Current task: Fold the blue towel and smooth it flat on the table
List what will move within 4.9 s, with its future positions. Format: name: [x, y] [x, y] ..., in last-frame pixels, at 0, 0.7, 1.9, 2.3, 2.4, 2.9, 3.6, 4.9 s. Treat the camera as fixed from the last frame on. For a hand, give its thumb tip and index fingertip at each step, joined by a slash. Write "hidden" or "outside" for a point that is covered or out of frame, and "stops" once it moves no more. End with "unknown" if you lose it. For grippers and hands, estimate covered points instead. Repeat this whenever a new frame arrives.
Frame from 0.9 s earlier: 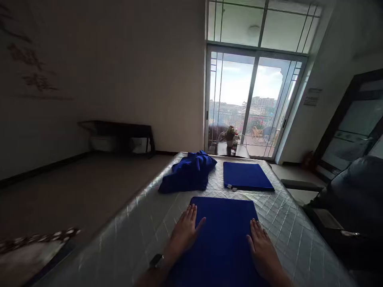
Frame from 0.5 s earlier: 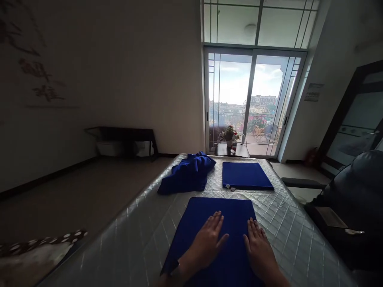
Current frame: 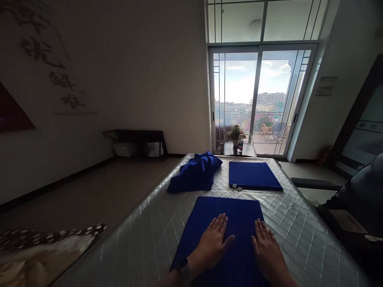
left hand: [231, 238]/[228, 219] [205, 239]/[199, 219] unknown
right hand: [253, 238]/[255, 223] [253, 245]/[254, 228] [254, 260]/[255, 241] [249, 232]/[251, 219] [250, 229]/[253, 217] [251, 231]/[251, 218] [251, 229]/[253, 217] [251, 215]/[251, 204]

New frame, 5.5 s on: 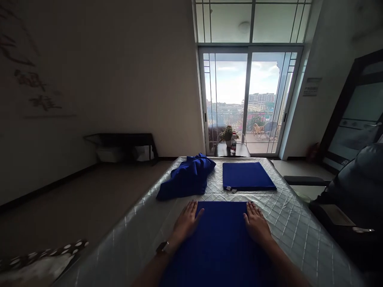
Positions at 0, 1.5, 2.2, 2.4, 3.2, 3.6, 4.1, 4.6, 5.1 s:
left hand: [205, 211]/[199, 202] [239, 228]/[236, 213] [203, 224]/[197, 210] [203, 224]/[196, 211] [203, 224]/[196, 211] [215, 221]/[207, 209] [244, 214]/[240, 205] [203, 211]/[198, 202] [204, 211]/[197, 202]
right hand: [245, 215]/[248, 204] [246, 225]/[247, 213] [246, 224]/[248, 212] [246, 224]/[248, 212] [244, 213]/[247, 203] [245, 214]/[247, 203] [247, 215]/[247, 203] [246, 214]/[247, 203] [245, 217]/[247, 206]

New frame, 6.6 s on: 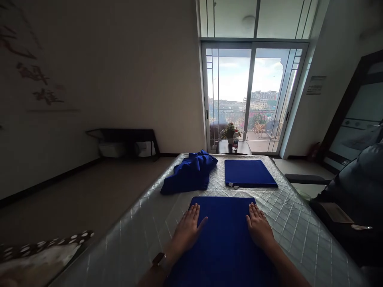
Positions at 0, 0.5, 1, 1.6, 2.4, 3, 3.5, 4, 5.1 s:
left hand: [206, 219]/[198, 207] [205, 219]/[198, 207] [206, 219]/[198, 206] [256, 232]/[252, 215] [204, 223]/[199, 210] [223, 232]/[218, 214] [234, 246]/[232, 225] [198, 251]/[194, 227] [193, 269]/[191, 240]
right hand: [247, 217]/[250, 206] [248, 220]/[249, 208] [248, 228]/[251, 214] [251, 231]/[249, 216] [250, 230]/[252, 216] [250, 242]/[253, 226] [251, 244]/[253, 227] [251, 245]/[253, 228] [251, 269]/[253, 247]

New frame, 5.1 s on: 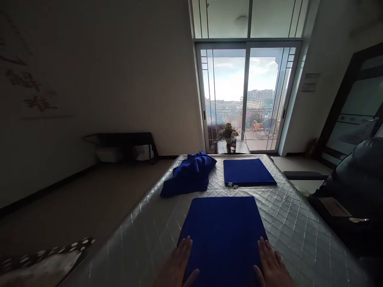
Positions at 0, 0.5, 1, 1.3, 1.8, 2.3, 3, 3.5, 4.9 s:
left hand: [195, 269]/[192, 241] [195, 270]/[190, 244] [212, 258]/[208, 231] [257, 229]/[254, 212] [214, 220]/[207, 208] [206, 218]/[199, 207] [210, 215]/[199, 206] [252, 209]/[246, 200] unknown
right hand: [252, 266]/[254, 245] [251, 254]/[254, 236] [247, 224]/[250, 211] [250, 228]/[247, 213] [249, 224]/[250, 211] [245, 213]/[248, 203] [245, 207]/[248, 198] stops

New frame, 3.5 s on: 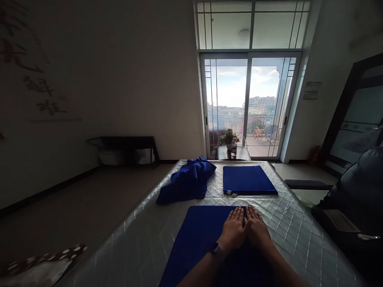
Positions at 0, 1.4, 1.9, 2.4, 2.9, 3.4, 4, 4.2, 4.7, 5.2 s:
right hand: [247, 221]/[246, 208] [245, 221]/[247, 210] [246, 225]/[248, 213] [247, 229]/[246, 214] [247, 226]/[249, 213] [246, 224]/[248, 213] [243, 217]/[245, 206] [243, 217]/[246, 206] [246, 220]/[244, 208] [244, 217]/[246, 206]

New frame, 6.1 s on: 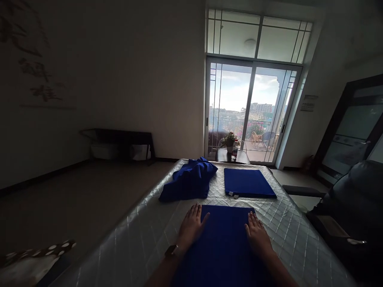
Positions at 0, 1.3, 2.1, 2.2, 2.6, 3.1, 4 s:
left hand: [208, 214]/[200, 206] [215, 221]/[209, 210] [207, 220]/[201, 210] [207, 220]/[200, 210] [208, 221]/[200, 210] [254, 221]/[248, 211] [208, 214]/[200, 205]
right hand: [247, 226]/[249, 215] [248, 226]/[249, 215] [244, 218]/[247, 209] [244, 217]/[247, 208] [245, 218]/[248, 208] [248, 222]/[246, 210] [246, 219]/[248, 209]

